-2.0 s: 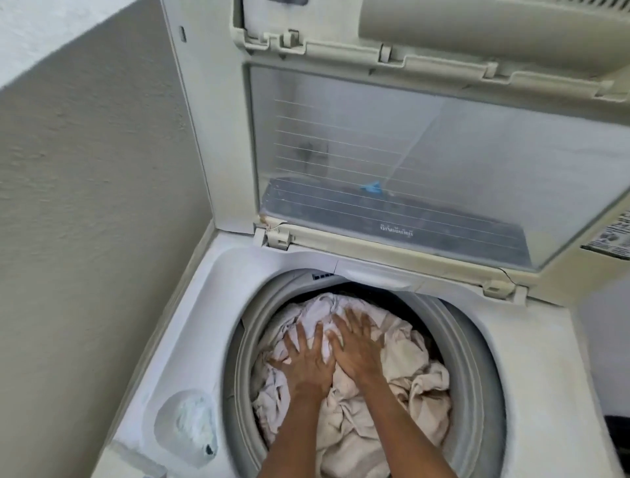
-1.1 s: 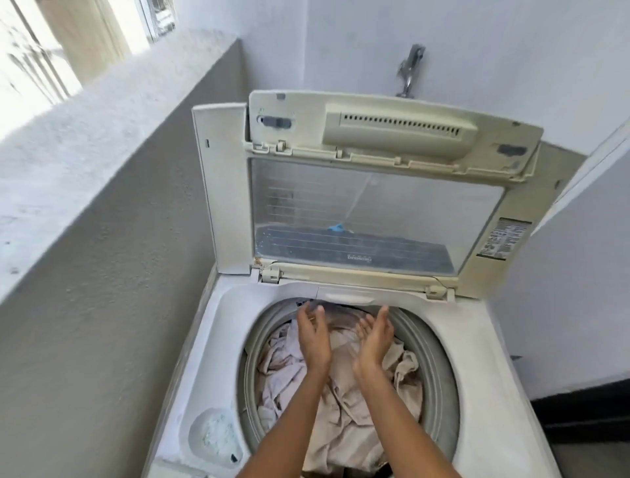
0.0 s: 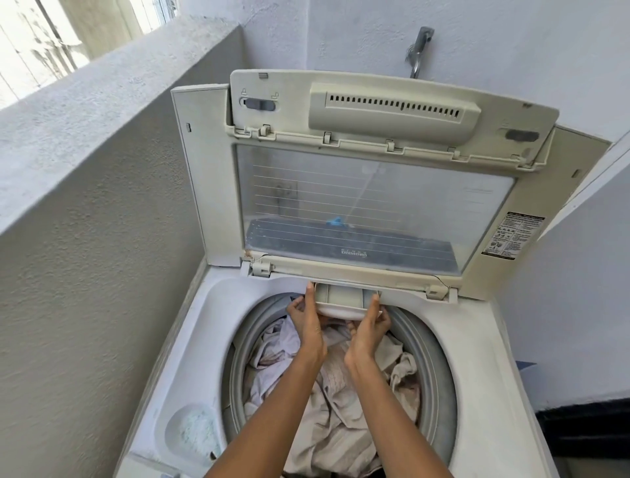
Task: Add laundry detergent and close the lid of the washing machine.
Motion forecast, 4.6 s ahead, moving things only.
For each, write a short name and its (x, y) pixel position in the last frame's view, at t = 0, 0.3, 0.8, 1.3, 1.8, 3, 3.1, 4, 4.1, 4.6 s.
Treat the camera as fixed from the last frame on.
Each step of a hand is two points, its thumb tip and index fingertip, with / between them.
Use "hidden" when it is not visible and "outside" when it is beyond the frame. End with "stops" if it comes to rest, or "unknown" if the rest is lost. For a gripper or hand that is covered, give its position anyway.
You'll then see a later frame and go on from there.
left hand: (312, 284)/(309, 297) (311, 293)/(313, 287) (310, 308)/(313, 294) (309, 310)/(309, 297) (147, 296)/(159, 272) unknown
right hand: (375, 297)/(373, 304) (374, 303)/(377, 299) (374, 310)/(377, 296) (375, 313)/(380, 303) (210, 284)/(196, 274) unknown

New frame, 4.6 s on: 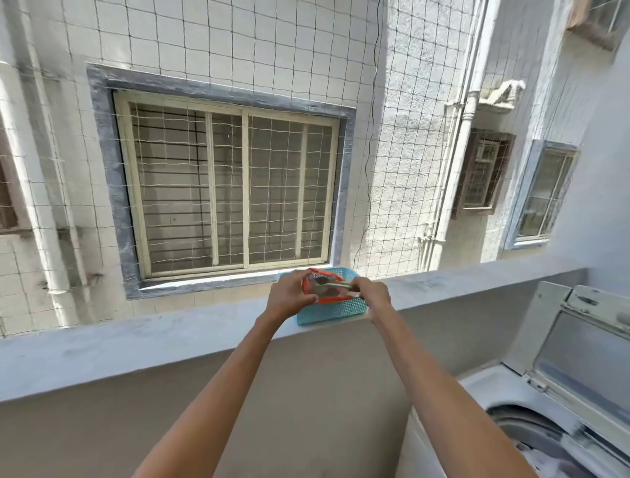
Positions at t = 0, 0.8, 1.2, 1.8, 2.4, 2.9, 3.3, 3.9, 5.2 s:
pale green detergent scoop: (335, 286) (409, 278) (481, 327) (587, 430) (613, 453) (609, 446) (625, 455) (523, 350) hidden
left hand: (319, 298)/(315, 274) (377, 248)/(388, 253) (445, 316)/(467, 329) (546, 401)/(568, 419) (566, 415)/(574, 420) (572, 415)/(579, 427) (565, 410)/(576, 418) (469, 329)/(475, 330) (317, 259)/(331, 265)
right hand: (351, 285)/(353, 293) (436, 282)/(430, 289) (507, 336)/(505, 343) (615, 460)/(618, 465) outside (623, 469)/(629, 472) outside (556, 361)/(544, 364) (350, 281)/(356, 294)

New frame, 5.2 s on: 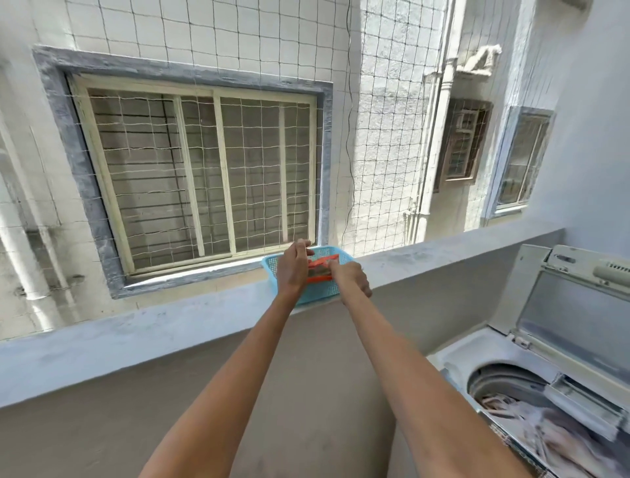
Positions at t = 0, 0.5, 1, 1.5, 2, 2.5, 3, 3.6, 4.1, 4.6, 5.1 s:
washing machine lid with glass window: (576, 315) (576, 315) (576, 315) (576, 315) (576, 315) (576, 315) (576, 315) (576, 315) (576, 315) outside (615, 343)
left hand: (301, 239)/(317, 244) (310, 238)/(321, 241) (402, 274)/(411, 282) (515, 375)/(523, 382) (546, 388)/(539, 372) (549, 382)/(552, 380) (560, 378)/(553, 372) (559, 380)/(556, 380) (613, 308)/(619, 310) outside (623, 299)/(611, 309)
right hand: (336, 259)/(343, 272) (328, 259)/(346, 273) (409, 278)/(399, 296) (538, 384)/(529, 393) (617, 438)/(629, 432) (613, 426)/(620, 422) (620, 418)/(619, 426) (622, 413)/(617, 423) outside outside outside

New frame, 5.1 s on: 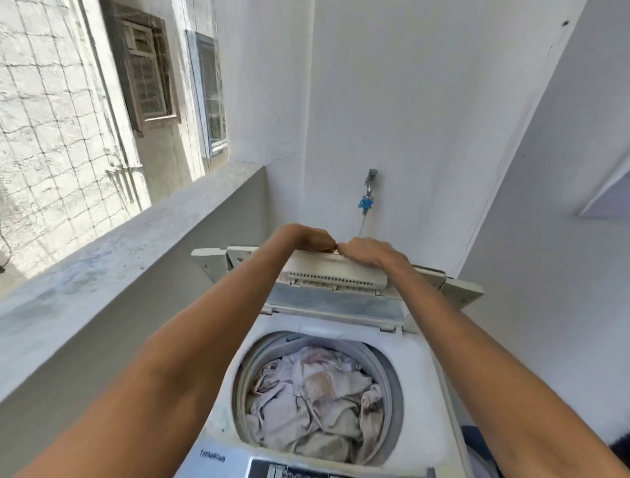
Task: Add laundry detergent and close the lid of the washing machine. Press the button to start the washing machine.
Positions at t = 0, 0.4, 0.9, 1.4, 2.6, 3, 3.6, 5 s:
washing machine lid with glass window: (335, 286) (325, 341) (319, 367) (319, 372) stops
left hand: (331, 247)/(326, 260) (318, 370)/(304, 387) (307, 440)/(298, 441) (313, 477)/(314, 440) outside outside outside outside
right hand: (339, 243)/(348, 249) (327, 365)/(343, 373) (327, 424)/(334, 443) (322, 477)/(319, 456) outside outside outside outside

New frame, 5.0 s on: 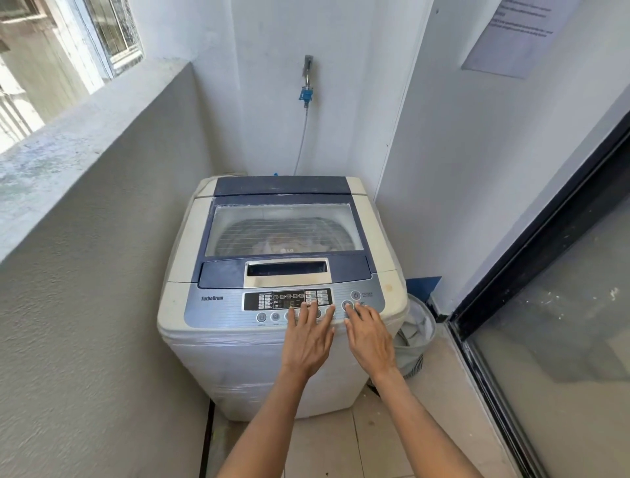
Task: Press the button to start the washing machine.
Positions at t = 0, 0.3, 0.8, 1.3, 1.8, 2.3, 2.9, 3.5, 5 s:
left hand: (330, 333)/(326, 324) (332, 333)/(328, 319) (331, 327)/(328, 324) (310, 297)/(310, 296) (266, 238)/(282, 248) (259, 233)/(283, 244) (271, 235)/(290, 253) stops
right hand: (347, 322)/(349, 308) (347, 319)/(348, 308) (344, 328)/(348, 311) (316, 296)/(311, 289) (288, 237)/(276, 244) (302, 239)/(290, 249) (305, 236)/(290, 250) stops

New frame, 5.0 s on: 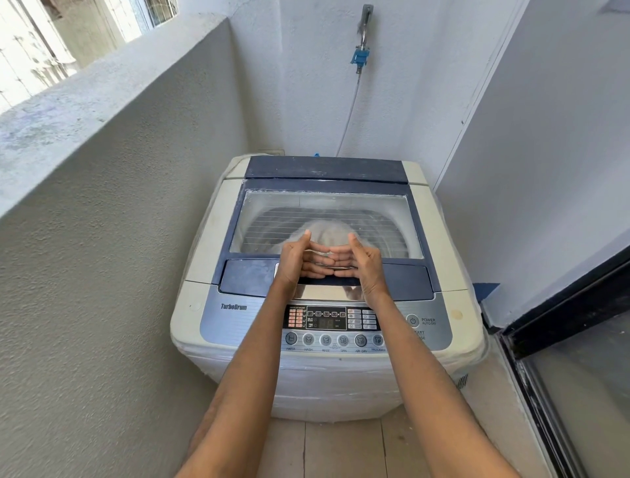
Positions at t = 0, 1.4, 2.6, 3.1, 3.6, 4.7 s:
right hand: (350, 236)/(330, 251) (350, 236)/(332, 255) (349, 235)/(331, 255) (349, 236)/(329, 256) (342, 246)/(329, 262) (346, 243)/(330, 255)

